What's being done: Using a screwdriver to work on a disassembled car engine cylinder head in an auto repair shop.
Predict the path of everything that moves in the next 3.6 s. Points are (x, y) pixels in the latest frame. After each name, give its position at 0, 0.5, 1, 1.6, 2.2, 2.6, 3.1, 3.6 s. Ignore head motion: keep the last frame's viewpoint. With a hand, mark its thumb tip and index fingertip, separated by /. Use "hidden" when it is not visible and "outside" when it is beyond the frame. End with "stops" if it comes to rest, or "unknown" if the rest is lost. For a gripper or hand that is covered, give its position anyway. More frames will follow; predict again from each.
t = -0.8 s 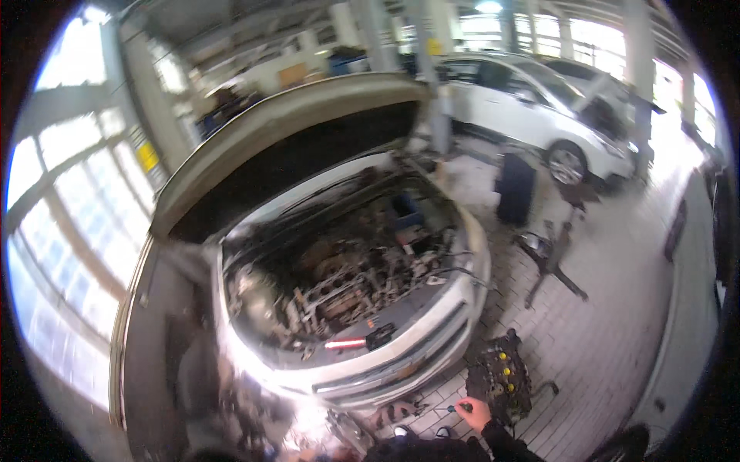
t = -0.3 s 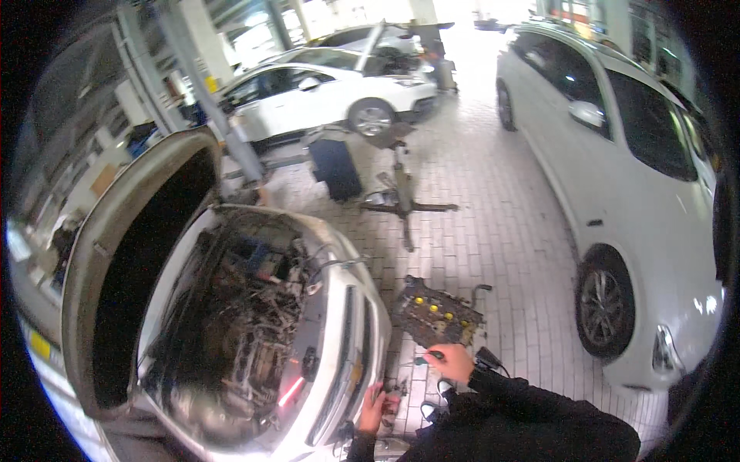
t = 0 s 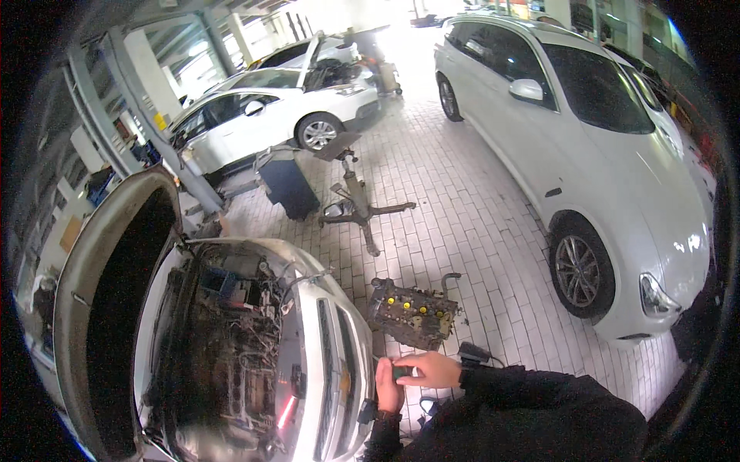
green-and-black-handled screwdriver: (397, 372) (393, 374) (480, 309) (518, 247) (486, 237) (466, 230) hidden hidden
left hand: (386, 362)/(395, 358) (383, 361)/(389, 368) (477, 295)/(479, 303) (515, 234)/(517, 242) (474, 223)/(478, 227) (456, 221)/(459, 225) (515, 49)/(518, 45) (435, 98)/(437, 98)

